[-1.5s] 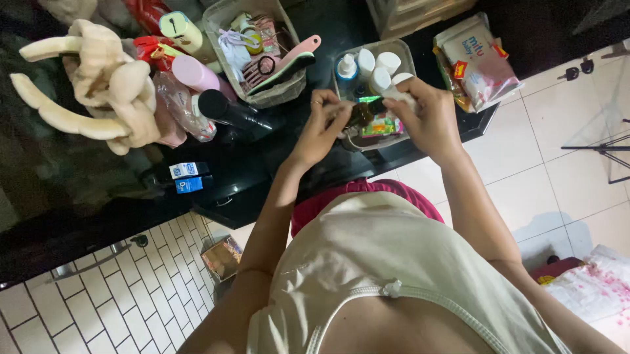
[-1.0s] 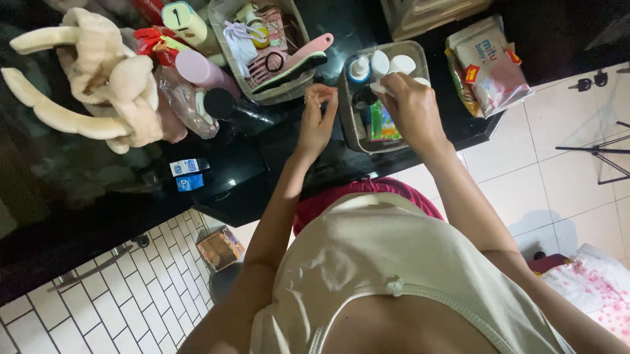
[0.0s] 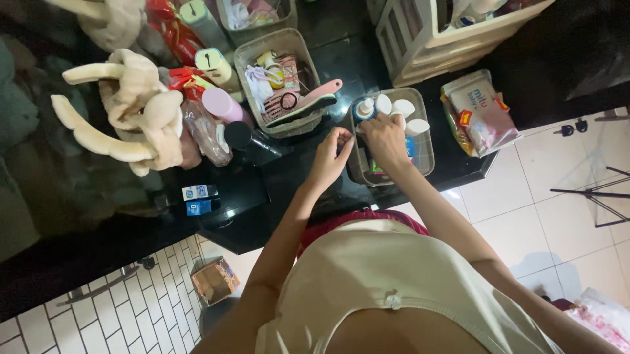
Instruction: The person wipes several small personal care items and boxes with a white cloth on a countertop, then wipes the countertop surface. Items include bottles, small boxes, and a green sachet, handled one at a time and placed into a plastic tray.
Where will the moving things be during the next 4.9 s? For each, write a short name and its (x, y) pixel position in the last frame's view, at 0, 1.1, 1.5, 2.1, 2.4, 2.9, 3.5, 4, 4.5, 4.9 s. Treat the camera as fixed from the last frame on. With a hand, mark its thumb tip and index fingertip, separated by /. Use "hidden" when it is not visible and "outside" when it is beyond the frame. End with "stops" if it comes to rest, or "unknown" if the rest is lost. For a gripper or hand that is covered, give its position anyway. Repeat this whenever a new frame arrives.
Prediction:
white cloth wipe: (397, 120) (401, 164) (406, 169) (408, 179) (403, 176) (437, 154) (429, 153) (436, 156) (468, 150) (418, 145)
left hand: (353, 140)/(349, 137) (380, 163)/(375, 168) (372, 153)/(381, 156) (390, 182)/(374, 158) (378, 164)/(364, 146) (368, 140)/(363, 129) (378, 127)/(374, 134) (374, 134)/(376, 135) (388, 126)/(391, 121) (400, 156)/(402, 150)
right hand: (362, 134)/(362, 131) (419, 159)/(422, 156) (439, 192)/(451, 179) (426, 168)/(426, 170) (435, 159)/(432, 165) (472, 150)/(461, 139) (457, 146)/(448, 150) (464, 149)/(456, 150) (505, 156)/(498, 141) (409, 185)/(409, 163)

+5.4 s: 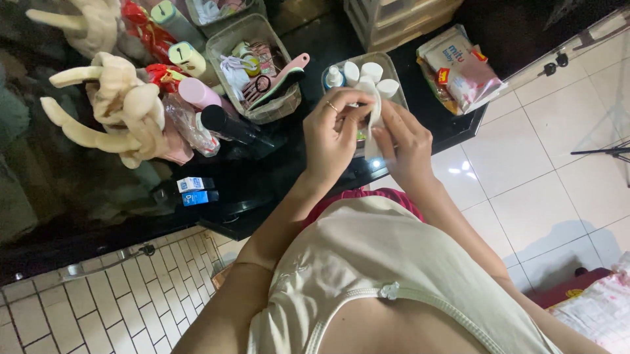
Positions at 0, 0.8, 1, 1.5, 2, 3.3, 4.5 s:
white cloth wipe: (372, 110) (378, 156) (378, 150) (390, 94) (403, 83) (388, 89) (397, 96)
clear dropper bottle with black cap and white label: (362, 116) (375, 136) (378, 122) (369, 103) (380, 106) (371, 123) (368, 134)
left hand: (367, 105)/(369, 99) (361, 99)/(370, 95) (370, 97)/(377, 82) (389, 127)/(360, 102) (363, 118)/(373, 97) (385, 131)/(377, 119) (367, 142)/(364, 126)
right hand: (377, 126)/(380, 100) (394, 140)/(367, 126) (398, 131)/(374, 128) (402, 93)/(386, 94) (418, 95)/(398, 79) (405, 94)/(393, 85) (402, 106)/(402, 105)

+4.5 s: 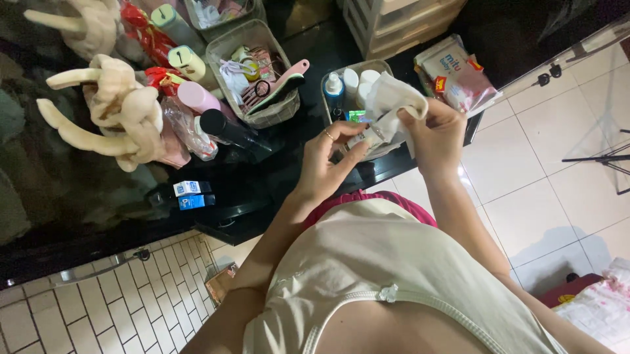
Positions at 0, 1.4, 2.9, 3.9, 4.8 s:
white cloth wipe: (396, 101) (419, 84) (416, 66) (370, 105) (402, 87)
clear dropper bottle with black cap and white label: (366, 139) (341, 125) (355, 103) (343, 103) (347, 99)
left hand: (365, 146)/(363, 130) (319, 124)/(349, 119) (344, 113)/(348, 105) (353, 136)/(339, 119) (333, 107)/(352, 89)
right hand: (401, 112)/(400, 110) (443, 83)/(408, 62) (431, 94)/(418, 83) (360, 146)/(351, 133) (390, 115)/(397, 109)

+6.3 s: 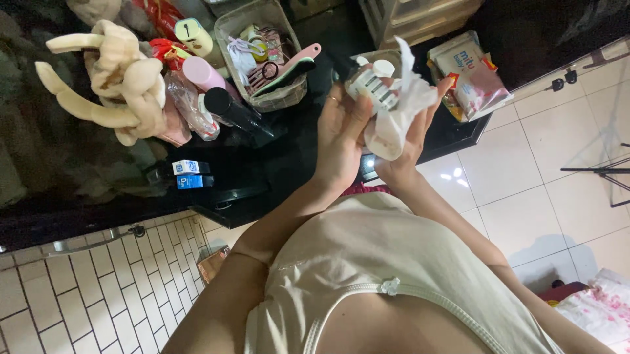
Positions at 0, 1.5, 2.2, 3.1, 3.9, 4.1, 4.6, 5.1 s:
white cloth wipe: (402, 110) (385, 87) (385, 83) (377, 104) (398, 78) (383, 102) (379, 129) (398, 99)
clear dropper bottle with black cap and white label: (369, 85) (368, 117) (367, 111) (355, 140) (353, 134) (352, 134) (351, 145) (356, 143)
left hand: (359, 97)/(365, 68) (380, 135)/(379, 105) (376, 122)/(375, 98) (353, 124)/(360, 126) (349, 136)/(356, 124) (350, 134)/(354, 124) (351, 142)/(357, 131) (352, 146)/(359, 133)
right hand: (378, 120)/(408, 89) (390, 128)/(380, 109) (387, 127)/(378, 104) (394, 106)/(392, 103) (417, 87)/(410, 78) (416, 104)/(392, 103) (387, 119)/(381, 124) (421, 89)/(402, 85)

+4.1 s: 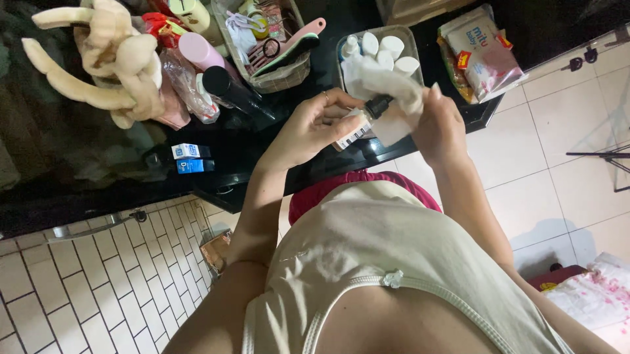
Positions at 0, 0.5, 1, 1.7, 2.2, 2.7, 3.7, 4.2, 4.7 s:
white cloth wipe: (392, 90) (386, 119) (407, 88) (395, 112) (390, 136) (391, 108) (359, 63) (373, 57) (396, 100)
clear dropper bottle with black cap and white label: (358, 124) (356, 136) (362, 134) (364, 134) (357, 138) (359, 120) (356, 85) stops
left hand: (356, 124)/(361, 113) (357, 133)/(363, 121) (358, 137)/(365, 123) (363, 131)/(369, 125) (354, 137)/(360, 125) (363, 124)/(365, 108) (343, 90)/(340, 86) (345, 93)/(342, 87) (367, 106)/(361, 110)
right hand: (426, 93)/(400, 91) (395, 109)/(388, 114) (432, 77)/(412, 73) (410, 86)/(398, 95) (400, 116)/(393, 126) (391, 104)/(392, 105) (361, 66)/(364, 64) (377, 62)/(377, 56) (388, 106)/(406, 105)

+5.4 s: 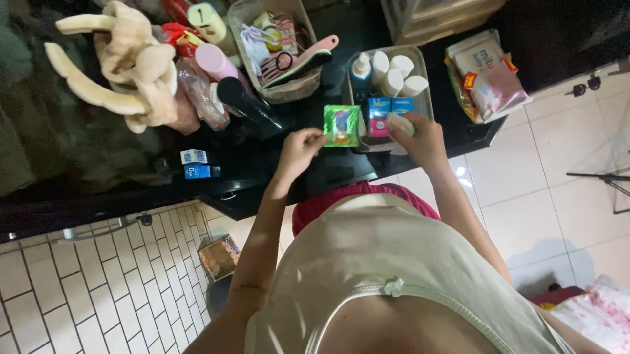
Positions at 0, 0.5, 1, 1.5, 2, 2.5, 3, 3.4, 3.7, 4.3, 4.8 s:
white cloth wipe: (400, 125) (397, 127) (387, 125) (377, 130) (455, 105) (455, 113) (472, 101) (387, 118) (379, 137) (417, 119) (483, 113)
green sachet: (341, 126) (326, 153) hidden hidden hidden (321, 149) stops
pink and white box: (378, 128) (378, 128) (378, 128) (378, 128) (378, 128) (377, 122) (387, 110) (381, 83) (372, 94) (398, 139) (403, 122)
left hand: (328, 138)/(326, 138) (317, 136)/(310, 127) (384, 130)/(379, 112) (376, 125)/(370, 103) (366, 124)/(364, 109) (377, 134)/(363, 119) (377, 98)/(364, 95) (336, 78)/(389, 79) (331, 75)/(385, 90) (370, 98)/(399, 93) (380, 94)/(396, 88)
right hand: (389, 128)/(395, 123) (398, 116)/(396, 111) (408, 115)/(402, 117) (381, 135)/(384, 111) (475, 117)/(473, 96) (475, 123)/(474, 103) (461, 126)/(481, 110) (371, 175)/(377, 119) (377, 191)/(380, 137) (405, 177)/(410, 124) (484, 147)/(477, 139)

